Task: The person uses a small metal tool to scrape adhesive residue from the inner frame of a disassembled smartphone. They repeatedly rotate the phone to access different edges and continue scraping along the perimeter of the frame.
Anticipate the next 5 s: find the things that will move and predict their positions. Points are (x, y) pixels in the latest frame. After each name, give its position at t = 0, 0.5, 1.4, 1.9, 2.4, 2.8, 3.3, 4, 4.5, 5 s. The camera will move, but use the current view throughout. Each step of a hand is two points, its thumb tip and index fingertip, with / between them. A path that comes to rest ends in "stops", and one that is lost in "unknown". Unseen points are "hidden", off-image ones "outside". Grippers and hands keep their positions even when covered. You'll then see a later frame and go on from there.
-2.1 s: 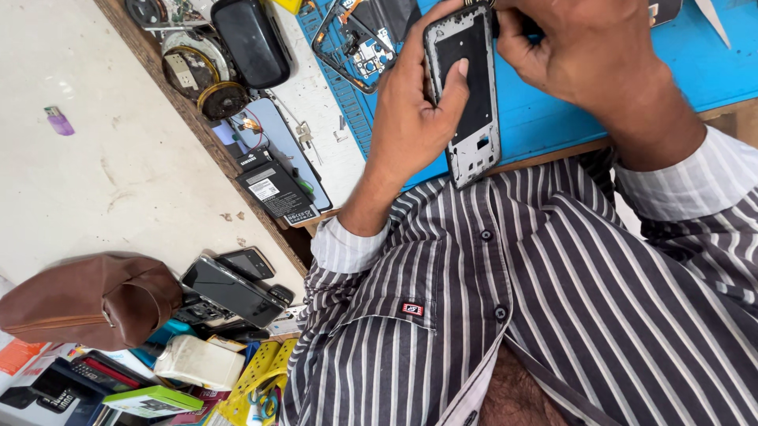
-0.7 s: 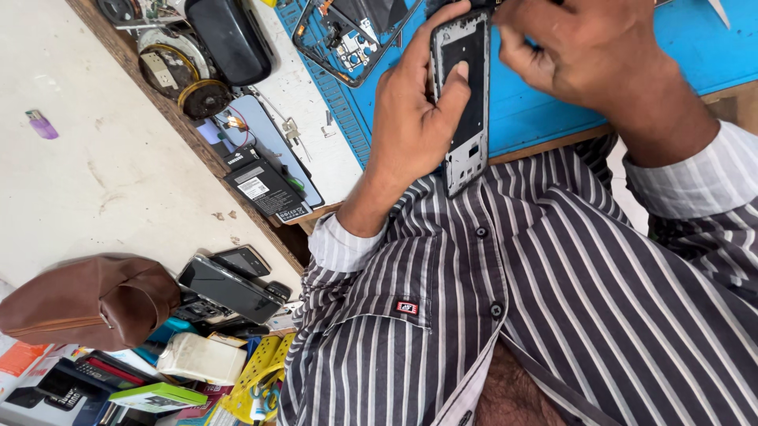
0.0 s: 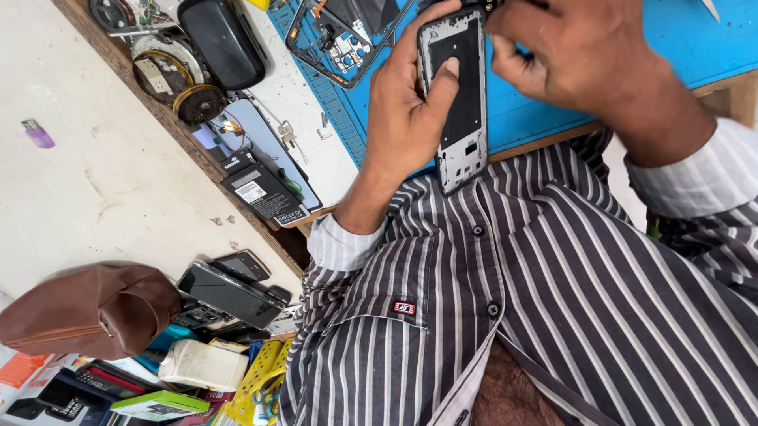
left hand: (452, 67)/(450, 9) (442, 59)/(445, 10) (445, 66)/(462, 21) (444, 63)/(457, 24) (451, 65)/(464, 18) (450, 63)/(464, 25) (449, 64)/(461, 20) stops
right hand: (498, 36)/(510, 32) outside (493, 41)/(487, 15) (491, 46)/(483, 18) (506, 58)/(503, 31) (490, 50)/(490, 27) (493, 51)/(498, 27) (495, 41)/(498, 22) (496, 37)/(511, 24) (498, 32)/(507, 24)

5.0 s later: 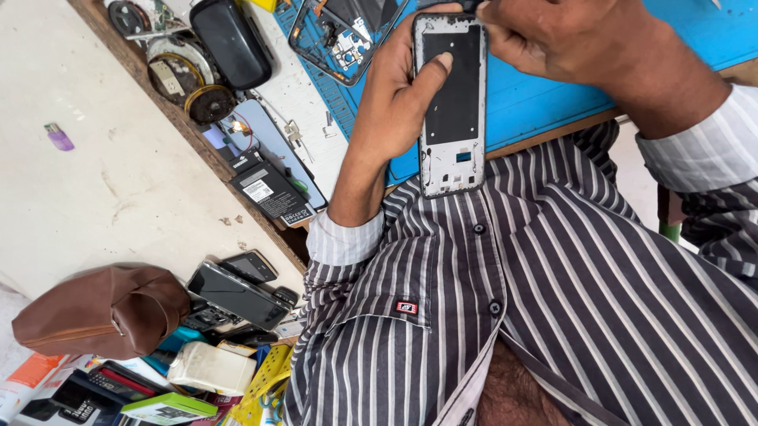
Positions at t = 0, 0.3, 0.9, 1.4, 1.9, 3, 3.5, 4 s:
left hand: (444, 57)/(456, 10) (443, 57)/(455, 11) (443, 56)/(454, 15) (444, 56)/(452, 13) (445, 61)/(451, 11) (439, 58)/(443, 4) (429, 57)/(435, 8) (437, 55)/(434, 6)
right hand: (495, 26)/(504, 19) (491, 30)/(509, 19) (493, 32)/(495, 20) (503, 32)/(506, 15) (509, 8)/outside (522, 3)/outside outside outside

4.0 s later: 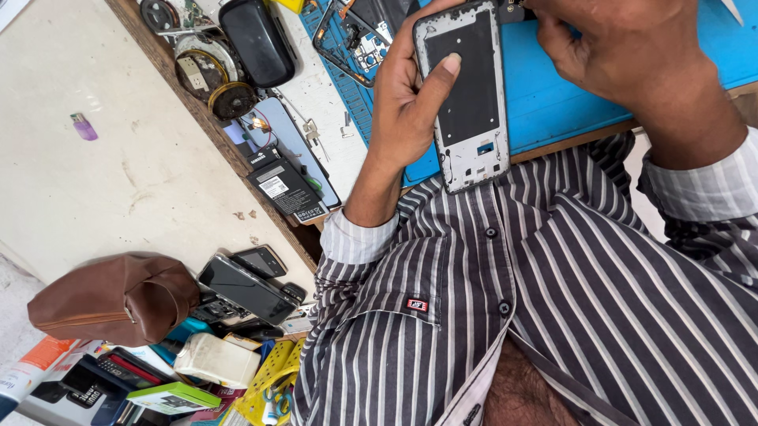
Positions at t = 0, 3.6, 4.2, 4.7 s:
smartphone inner frame, silver with black panel: (463, 96) (457, 94) (473, 37) (475, 27)
left hand: (453, 60)/(452, 14) (441, 57)/(445, 5) (436, 50)/outside (457, 60)/outside

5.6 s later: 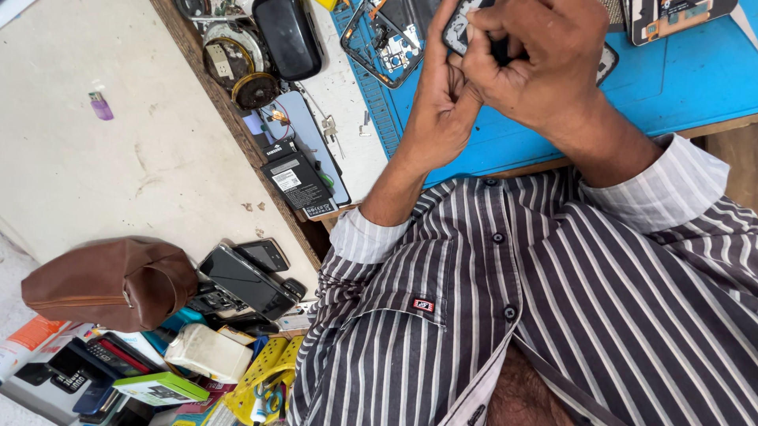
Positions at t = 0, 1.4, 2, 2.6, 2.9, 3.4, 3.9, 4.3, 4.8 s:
smartphone inner frame, silver with black panel: (509, 47) (484, 103) (473, 107) (453, 99) (456, 96) (461, 98) (475, 101) stops
left hand: (486, 72)/outside (423, 56)/(496, 58) (424, 45)/(489, 50) (412, 50)/(448, 39) (415, 49)/(451, 38) (422, 51)/(454, 42) (438, 47)/(492, 35) (437, 47)/(490, 35) (433, 48)/(497, 42)
right hand: (476, 27)/(483, 23) (482, 32)/(490, 26) (467, 62)/(467, 61) (446, 99)/(441, 96) (443, 101)/(440, 97) (449, 93)/(450, 86) (499, 19)/(495, 24) (500, 11)/(491, 17) (461, 33)/(478, 31)

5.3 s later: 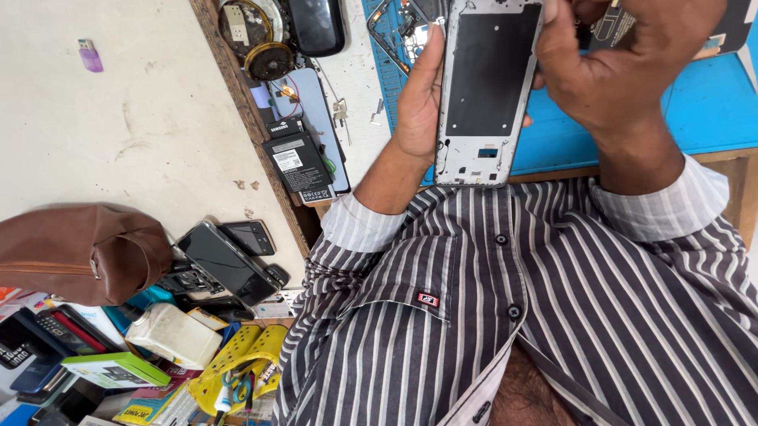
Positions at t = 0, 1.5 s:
smartphone inner frame, silver with black panel: (488, 88) (456, 74)
left hand: (426, 34)/(511, 36) (405, 40)/(442, 34)
right hand: (550, 7)/(567, 11) (454, 116)/(448, 107)

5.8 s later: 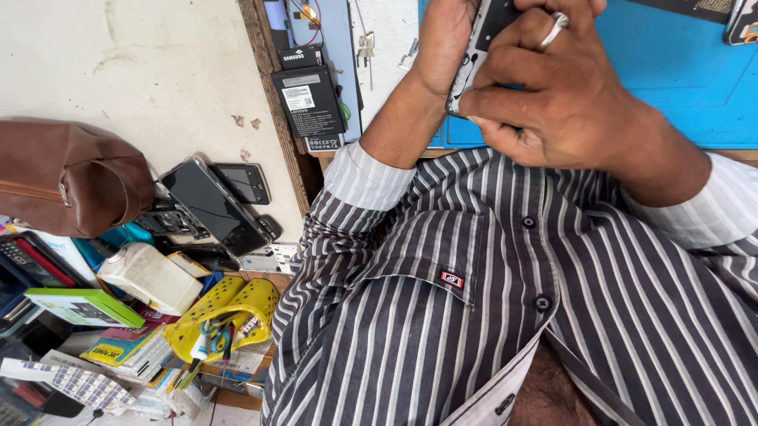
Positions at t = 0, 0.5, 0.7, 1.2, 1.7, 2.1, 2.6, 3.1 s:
smartphone inner frame, silver with black panel: (490, 30) (493, 29) (494, 29) (501, 16) outside outside outside (500, 3)
right hand: (475, 106)/(466, 108) (482, 83)/(477, 76) (476, 79)/(476, 80) (610, 64)/(618, 43) (658, 40)/(648, 17) (630, 41)/(634, 43) (639, 29)/(638, 23) (643, 10)/(638, 2)

